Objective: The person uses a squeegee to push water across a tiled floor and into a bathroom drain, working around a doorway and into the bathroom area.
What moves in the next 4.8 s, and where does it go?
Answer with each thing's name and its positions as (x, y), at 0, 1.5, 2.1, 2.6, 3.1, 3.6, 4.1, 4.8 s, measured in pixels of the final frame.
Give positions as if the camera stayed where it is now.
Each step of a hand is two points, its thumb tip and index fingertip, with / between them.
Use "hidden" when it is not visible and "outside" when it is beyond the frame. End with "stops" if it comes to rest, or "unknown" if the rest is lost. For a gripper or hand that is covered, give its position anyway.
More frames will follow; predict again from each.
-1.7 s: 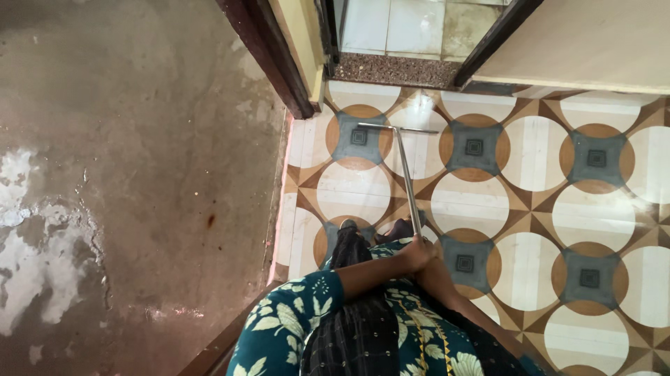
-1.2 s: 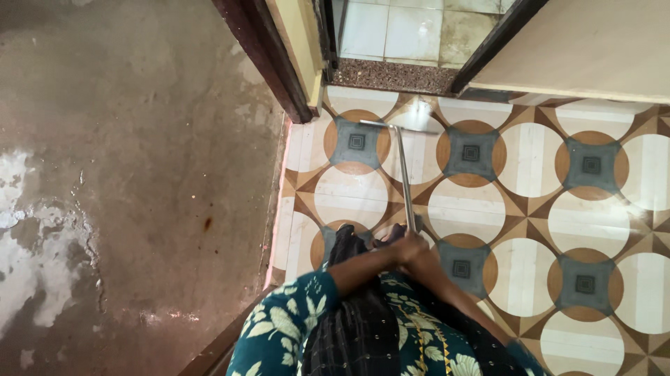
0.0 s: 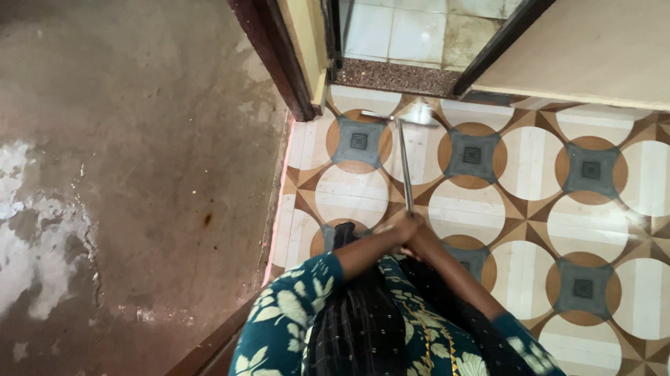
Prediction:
metal floor squeegee: (404, 157) (374, 155) (364, 153) (347, 158) (344, 163) (351, 164) (366, 165) (376, 148)
left hand: (426, 225)/(419, 226) (409, 218)/(400, 215) (406, 208)/(402, 208) (395, 219)/(388, 222) (396, 221)/(389, 225) (405, 220)/(395, 220) (416, 231)/(408, 225) (408, 213)/(401, 214)
right hand: (404, 244)/(407, 235) (393, 244)/(395, 233) (394, 230)/(394, 219) (391, 236)/(392, 234) (386, 241)/(385, 235) (399, 241)/(398, 239) (404, 247)/(403, 247) (397, 231)/(395, 234)

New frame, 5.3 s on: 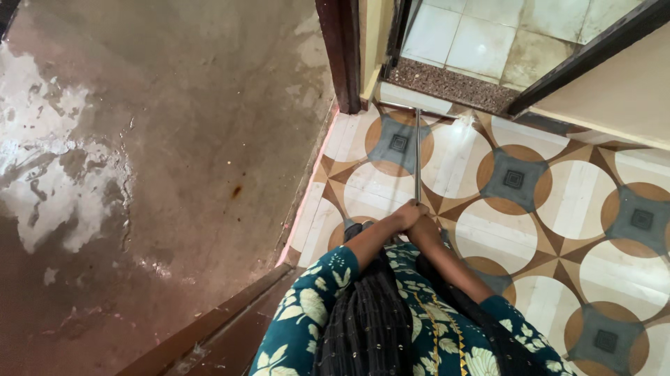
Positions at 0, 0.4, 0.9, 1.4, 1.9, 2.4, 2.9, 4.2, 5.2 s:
metal floor squeegee: (418, 145) (413, 143) (411, 152) (409, 152) (405, 149) (410, 143) (420, 145) (493, 183) (517, 168)
left hand: (429, 206)/(422, 206) (421, 205)/(418, 203) (421, 220)/(416, 217) (423, 215)/(419, 213) (408, 211)/(406, 206) (424, 199)/(418, 203) (427, 211)/(427, 209) (483, 259)/(470, 245) (500, 244)/(487, 237)
right hand: (411, 229)/(410, 234) (405, 224)/(405, 226) (409, 246)/(411, 248) (404, 235)/(403, 232) (398, 245)/(400, 240) (402, 218)/(411, 214) (406, 222)/(408, 219) (455, 253)/(457, 242) (464, 241)/(463, 240)

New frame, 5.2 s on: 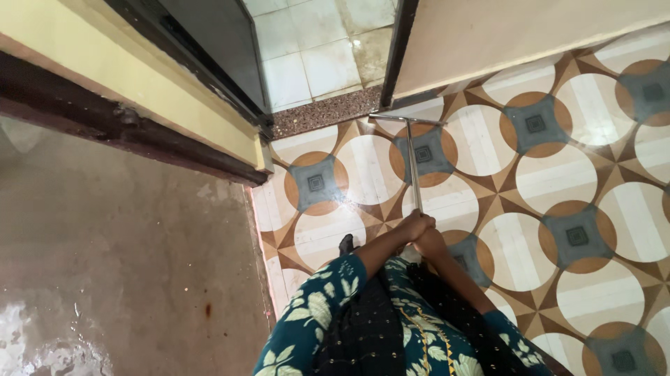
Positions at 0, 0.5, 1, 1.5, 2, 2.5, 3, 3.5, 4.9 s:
metal floor squeegee: (411, 154) (396, 171) (356, 159) (364, 115) (357, 98) (350, 78) (347, 64) (344, 62) (337, 69)
left hand: (434, 224)/(424, 222) (419, 240)/(424, 235) (405, 226)/(408, 223) (400, 161)/(391, 158) (399, 150)/(402, 144) (394, 122)/(385, 128) (388, 104)/(376, 111) (378, 106)/(370, 114) (370, 124)/(364, 126)
right hand: (407, 237)/(407, 235) (405, 256)/(400, 247) (395, 233)/(391, 222) (387, 182)/(387, 181) (385, 171)/(386, 169) (379, 145)/(371, 134) (369, 132)/(364, 128) (364, 133)/(358, 130) (361, 149)/(359, 143)

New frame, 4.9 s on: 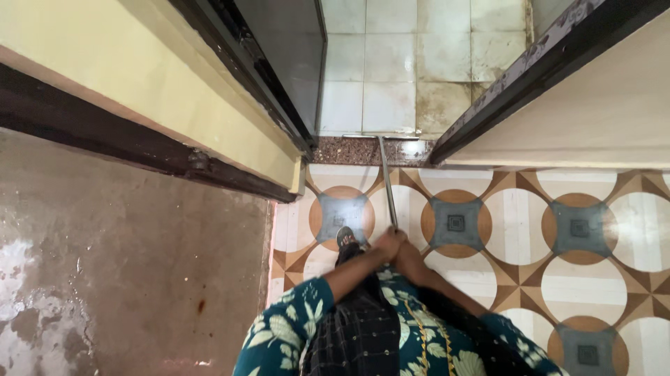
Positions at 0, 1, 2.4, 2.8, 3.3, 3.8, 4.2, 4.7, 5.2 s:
metal floor squeegee: (385, 169) (391, 167) (400, 160) (402, 159) (404, 149) (405, 144) (401, 156) (405, 157) (406, 149)
left hand: (406, 235)/(398, 230) (413, 229)/(405, 223) (419, 217)/(408, 215) (423, 219)/(413, 215) (427, 206)/(420, 210) (426, 190)/(423, 194) (423, 220)/(421, 217) (435, 218)/(424, 218) (438, 206)/(431, 212)
right hand: (390, 257)/(389, 249) (391, 243)/(392, 230) (393, 236)/(395, 222) (395, 237)/(397, 233) (400, 223)/(402, 218) (397, 209)/(397, 211) (401, 238)/(405, 233) (410, 232)/(413, 219) (407, 226)/(411, 222)

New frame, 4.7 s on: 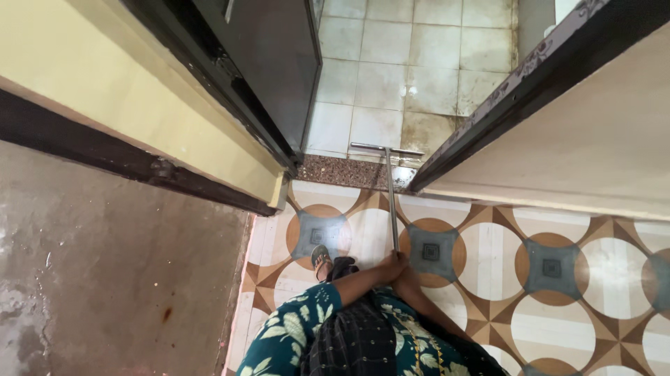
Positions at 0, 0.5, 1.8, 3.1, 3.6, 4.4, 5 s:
metal floor squeegee: (390, 186) (392, 178) (387, 181) (366, 172) (365, 170) (362, 165) (357, 155)
left hand: (414, 250)/(405, 248) (418, 238)/(411, 243) (421, 224)/(417, 230) (401, 205)/(406, 221) (400, 205)/(399, 212) (387, 197)/(391, 209) (381, 185)/(388, 205)
right hand: (388, 261)/(392, 248) (386, 255)/(390, 251) (401, 241)/(402, 222) (392, 231)/(403, 233) (394, 236)/(403, 234) (375, 223)/(384, 224) (364, 212)/(370, 213)

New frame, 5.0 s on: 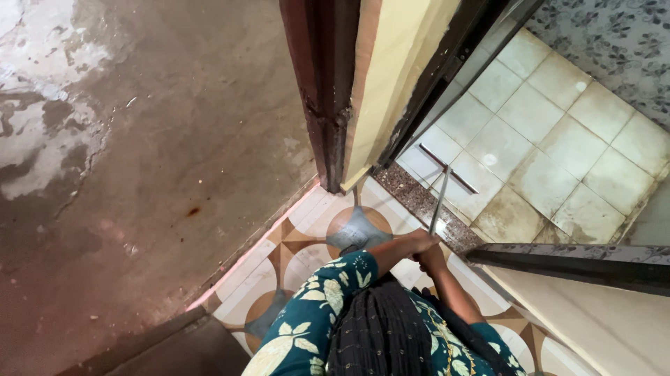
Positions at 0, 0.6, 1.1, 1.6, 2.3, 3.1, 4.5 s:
metal floor squeegee: (441, 194) (444, 197) (459, 195) (473, 188) (495, 176) (482, 184) (494, 190)
left hand: (444, 235)/(436, 255) (441, 248)/(432, 258) (452, 244)/(438, 253) (466, 232)/(453, 241) (484, 223)/(476, 232) (488, 229)/(485, 238) (508, 242)/(512, 231)
right hand: (412, 246)/(416, 251) (412, 247)/(413, 251) (416, 249)/(417, 256) (430, 236)/(433, 243) (449, 230)/(451, 234) (459, 231)/(458, 237) (485, 214)/(478, 215)

